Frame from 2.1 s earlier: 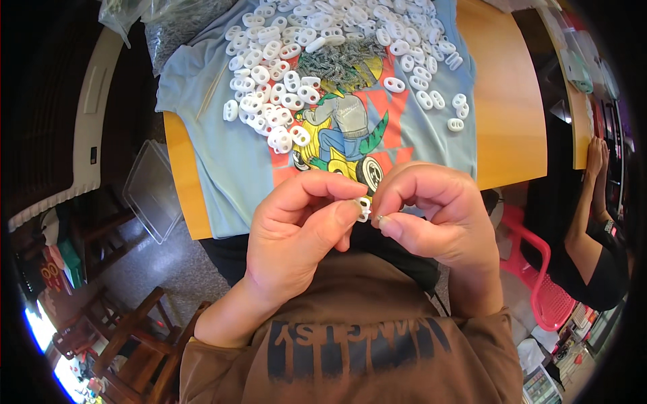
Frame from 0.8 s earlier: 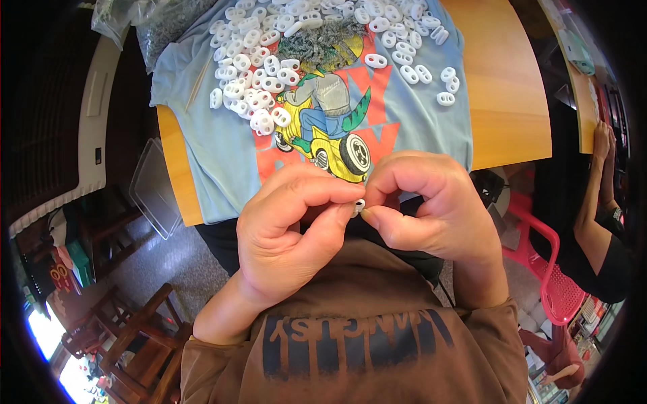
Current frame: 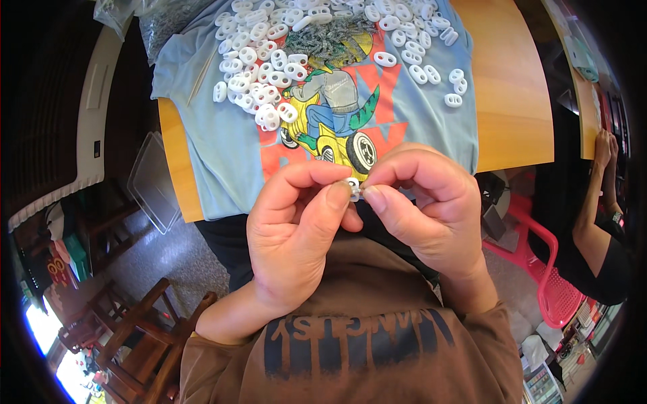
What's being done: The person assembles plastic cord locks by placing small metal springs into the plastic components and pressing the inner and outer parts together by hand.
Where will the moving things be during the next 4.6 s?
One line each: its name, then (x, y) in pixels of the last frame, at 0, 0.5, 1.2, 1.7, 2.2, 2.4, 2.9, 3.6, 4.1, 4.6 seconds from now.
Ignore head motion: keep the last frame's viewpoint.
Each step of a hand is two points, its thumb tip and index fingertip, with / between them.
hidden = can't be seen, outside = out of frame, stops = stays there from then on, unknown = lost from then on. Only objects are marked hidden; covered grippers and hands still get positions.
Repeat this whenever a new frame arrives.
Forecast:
white cord lock inner part: (352, 189) (354, 192) (353, 188) (330, 170) (316, 177) (309, 184) (308, 201) (334, 194) (337, 191) (342, 184)
small metal spring: (361, 193) hidden hidden (344, 171) hidden hidden hidden (351, 193) hidden hidden
white cord lock outer shell: (385, 59) (385, 59) (385, 59) (385, 59) (380, 58) (375, 58) (389, 65) (381, 154) (362, 196) (377, 195)
left hand: (338, 188)/(340, 166) (343, 198)/(339, 177) (344, 195)/(340, 174) (321, 171)/(318, 153) (298, 178)/(298, 157) (292, 185)/(292, 163) (295, 200)/(291, 180) (309, 190)/(330, 157) (315, 182)/(335, 156) (320, 174)/(341, 153)
right hand: (370, 194)/(374, 186) (369, 188)/(370, 185) (363, 192)/(363, 185) (355, 176)/(358, 167) (399, 69)/(397, 60) (395, 67)/(391, 59) (393, 63)/(398, 56) (396, 156)/(381, 130) (374, 204)/(360, 163) (385, 211)/(379, 178)

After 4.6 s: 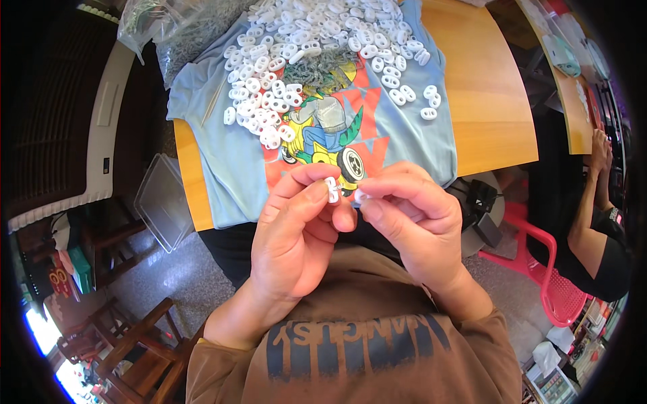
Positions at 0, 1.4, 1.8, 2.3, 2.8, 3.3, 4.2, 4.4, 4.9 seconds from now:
white cord lock inner part: (332, 190) (351, 211) (353, 214) (362, 223) (360, 221) (364, 223) (378, 234) (379, 234) (387, 243)
small metal spring: hidden (362, 211) (364, 213) (374, 223) (370, 221) hidden hidden hidden hidden
white cord lock outer shell: (361, 198) (410, 181) (403, 197) (391, 220) (383, 219) (376, 218) (385, 223) (386, 224) (390, 231)
left hand: (314, 182)/(330, 164) (331, 207)/(344, 185) (335, 213)/(345, 192) (349, 223)/(356, 203) (347, 221)/(354, 201) (352, 230)/(353, 202) (360, 237)/(368, 190) (359, 243)/(372, 196) (369, 254)/(372, 212)
right hand: (369, 211)/(362, 183) (428, 177)/(401, 158) (417, 196)/(393, 178) (408, 220)/(393, 196) (394, 223)/(382, 200) (379, 220)/(374, 203) (378, 247)/(387, 202) (378, 248)/(386, 203) (382, 253)/(384, 211)

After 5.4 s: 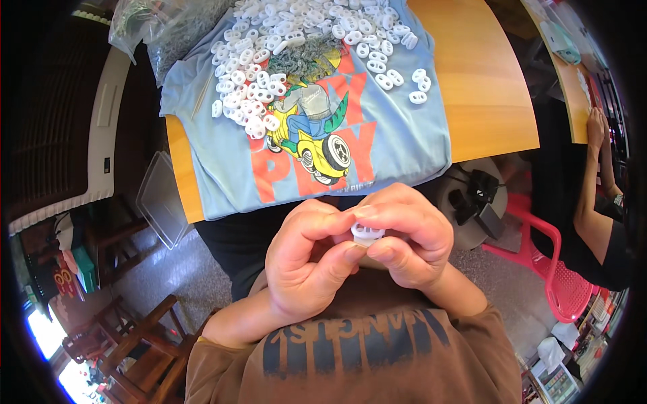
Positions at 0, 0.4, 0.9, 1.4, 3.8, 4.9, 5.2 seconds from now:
white cord lock outer shell: (368, 231) (366, 229) (371, 234) (376, 234) (361, 162) hidden hidden
left hand: (356, 250)/(352, 216) (355, 247)/(345, 213) (366, 255)/(355, 205) (369, 254)/(365, 218) (351, 163)/(352, 147) outside (267, 89)/(277, 75)
right hand: (362, 246)/(358, 211) (360, 250)/(351, 209) (377, 261)/(356, 214) (385, 259)/(364, 222) unknown

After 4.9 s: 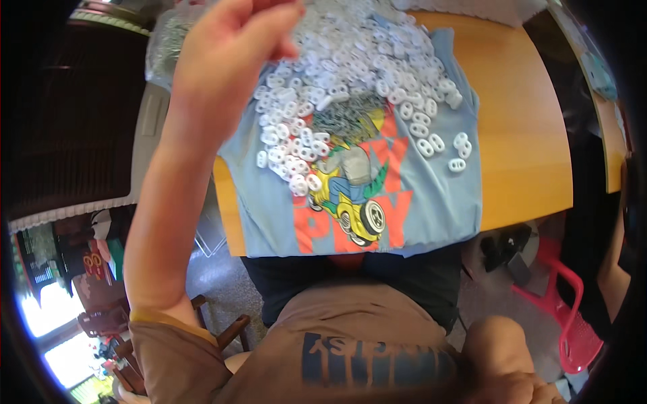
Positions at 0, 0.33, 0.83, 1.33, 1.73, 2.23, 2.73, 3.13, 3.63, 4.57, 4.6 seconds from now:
small metal spring: hidden hidden hidden hidden hidden hidden (335, 164) (343, 251) (313, 266) (344, 300) (343, 297)
white cord lock outer shell: (457, 165) (457, 165) (457, 165) (457, 165) (457, 165) (448, 163) (445, 174) stops
left hand: outside (301, 160)/(310, 146) (309, 155)/(315, 137) (330, 140)/(333, 130) (323, 142)/(324, 136) (327, 144)/(331, 133) (324, 176)/(330, 165) (333, 250)/(331, 239) (313, 264)/(300, 249) (337, 291)/(331, 293) (336, 287)/(330, 291)

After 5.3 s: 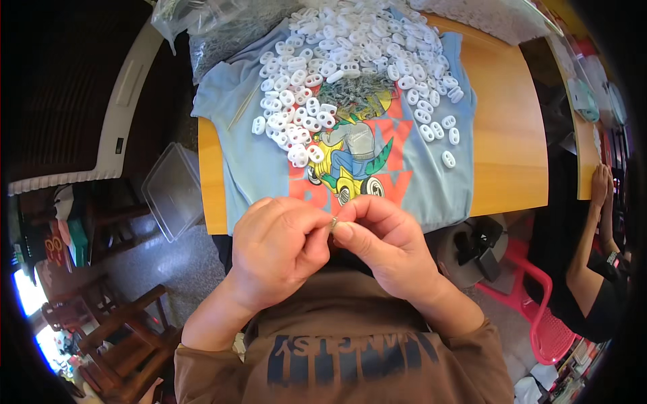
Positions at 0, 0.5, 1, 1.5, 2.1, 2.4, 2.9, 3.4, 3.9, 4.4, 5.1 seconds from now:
small metal spring: (334, 222) (362, 202) (363, 203) (402, 209) (395, 193) hidden hidden hidden (377, 188) (375, 181) (362, 233)
white cord lock inner part: hidden hidden hidden hidden hidden hidden hidden (329, 113) (337, 162) (299, 167) (350, 233)
left hand: (321, 220)/(322, 214) (353, 200)/(353, 194) (352, 202)/(353, 197) (337, 61)/(334, 43) (294, 170)/(297, 157) (286, 167)/(287, 155) (310, 137)/(316, 125) (321, 117)/(325, 102) (330, 162)/(326, 158) (291, 168)/(287, 159) (337, 231)/(339, 224)
right hand: (344, 228)/(335, 222) (377, 206)/(362, 198) (365, 209)/(373, 204) (403, 211)/(408, 210) (390, 197)/(402, 195) (378, 205)/(387, 186) (373, 204)/(375, 192) (372, 202)/(370, 191) (384, 196)/(384, 182) (383, 190)/(386, 178) (373, 241)/(373, 227)

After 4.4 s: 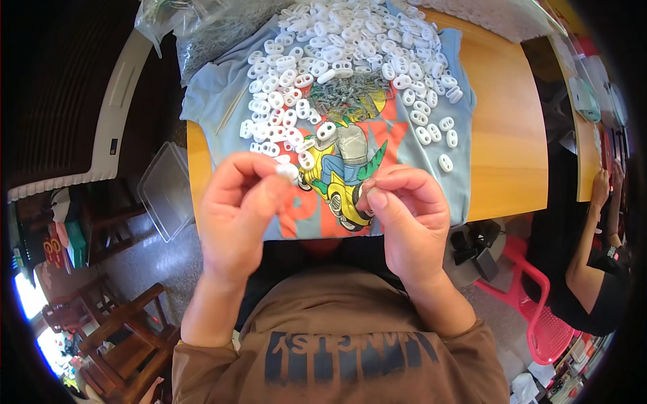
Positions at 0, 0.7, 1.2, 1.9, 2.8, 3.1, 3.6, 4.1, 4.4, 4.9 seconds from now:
small metal spring: (368, 187) (353, 243) (351, 248) hidden hidden (349, 232) (355, 238) (360, 248) (377, 243) hidden
white cord lock inner part: (287, 174) (340, 243) (342, 242) (345, 239) (339, 239) (337, 229) (342, 234) (348, 244) (364, 239) (369, 239)
white cord lock outer shell: (446, 163) (446, 163) (446, 163) (446, 163) (446, 163) (446, 163) (445, 159) (430, 199) (383, 225) (382, 240)
left hand: (279, 175)/(275, 165) (327, 241)/(329, 233) (332, 250)/(330, 242) (335, 247)/(333, 238) (335, 238)/(334, 235) (330, 224)/(331, 225) (331, 228)/(333, 234) (335, 242)/(340, 235) (351, 238)/(358, 231) (357, 238)/(361, 236)
right hand: (377, 197)/(379, 184) (364, 251)/(365, 237) (358, 250)/(364, 248) (359, 248)/(361, 234) (358, 244)/(359, 239) (361, 237)/(365, 220) (446, 163)/(455, 148) (438, 201)/(441, 177) (394, 228)/(384, 202) (391, 248)/(386, 227)

